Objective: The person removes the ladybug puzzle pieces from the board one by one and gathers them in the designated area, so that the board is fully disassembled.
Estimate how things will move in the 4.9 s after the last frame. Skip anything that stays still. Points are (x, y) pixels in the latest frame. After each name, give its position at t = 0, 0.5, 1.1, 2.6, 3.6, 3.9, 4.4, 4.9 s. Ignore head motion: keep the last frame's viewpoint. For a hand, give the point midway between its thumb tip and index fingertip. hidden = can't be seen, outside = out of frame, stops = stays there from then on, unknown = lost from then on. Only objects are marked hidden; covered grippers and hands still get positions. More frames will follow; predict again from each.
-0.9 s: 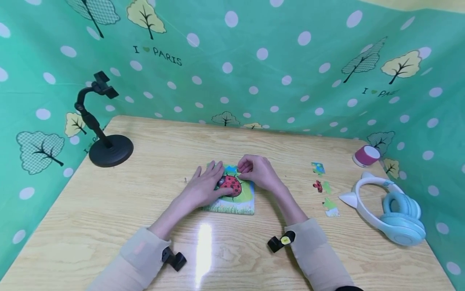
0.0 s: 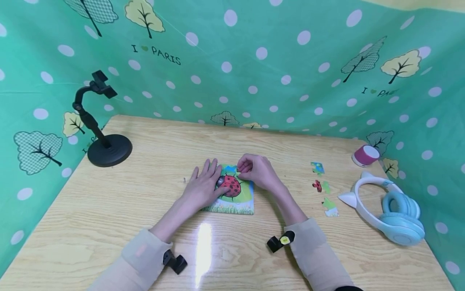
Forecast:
blue, green and red puzzle piece: (231, 171) (231, 170) (232, 170) (292, 160) (294, 165) stops
right hand: (235, 174) (235, 175) (236, 174) (300, 162) (303, 165) (304, 161) (287, 147) (256, 153)

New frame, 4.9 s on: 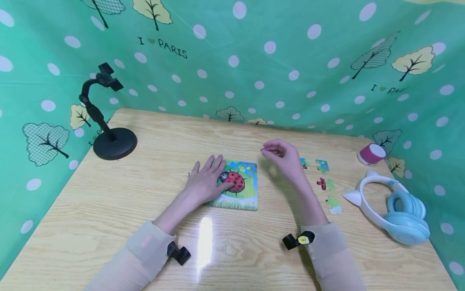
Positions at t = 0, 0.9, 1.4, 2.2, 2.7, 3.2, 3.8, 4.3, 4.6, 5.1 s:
right hand: (261, 149) (232, 178) (231, 183) stops

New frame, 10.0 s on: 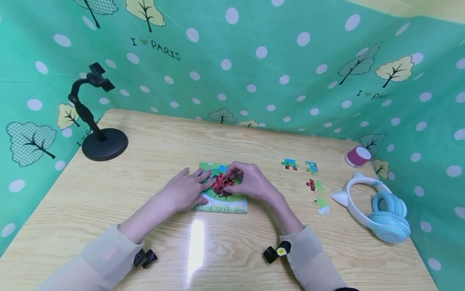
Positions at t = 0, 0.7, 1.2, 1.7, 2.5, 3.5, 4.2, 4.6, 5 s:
red black-spotted puzzle piece: (222, 183) (233, 169) (272, 173) (291, 177) (291, 181) stops
right hand: (222, 185) (236, 172) (276, 174) (295, 180) (296, 184) (277, 167) (223, 188) (219, 199) (218, 202)

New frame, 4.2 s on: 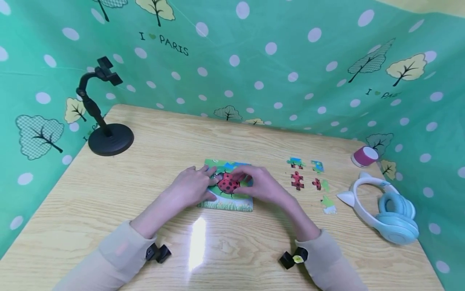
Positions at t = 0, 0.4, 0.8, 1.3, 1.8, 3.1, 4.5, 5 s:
green and white puzzle piece with ladybug legs: (227, 201) (227, 200) (227, 200) (227, 199) (228, 197) (271, 189) (301, 201) (302, 202)
right hand: (230, 185) (225, 197) (224, 200) (225, 199) (226, 198) (273, 189) (304, 202) (302, 190)

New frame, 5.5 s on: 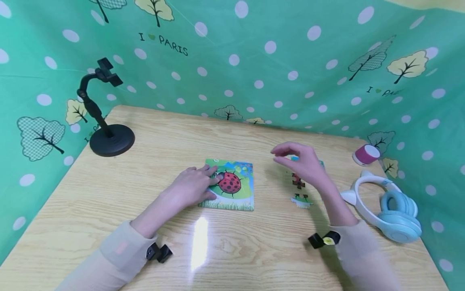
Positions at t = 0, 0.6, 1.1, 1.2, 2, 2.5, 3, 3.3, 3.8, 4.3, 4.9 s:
green and blue corner puzzle piece with ladybug eye: (214, 164) (214, 164) (214, 164) (214, 164) (214, 166) (214, 166) (214, 166) (213, 166) (213, 166) (236, 160) (274, 151)
left hand: (217, 190) (216, 190) (214, 194) (213, 197) (213, 199) stops
right hand: (271, 155) (233, 150) (223, 167) (223, 167) (218, 173) (216, 174) (216, 173) (215, 173) (217, 171) (239, 161) (278, 153)

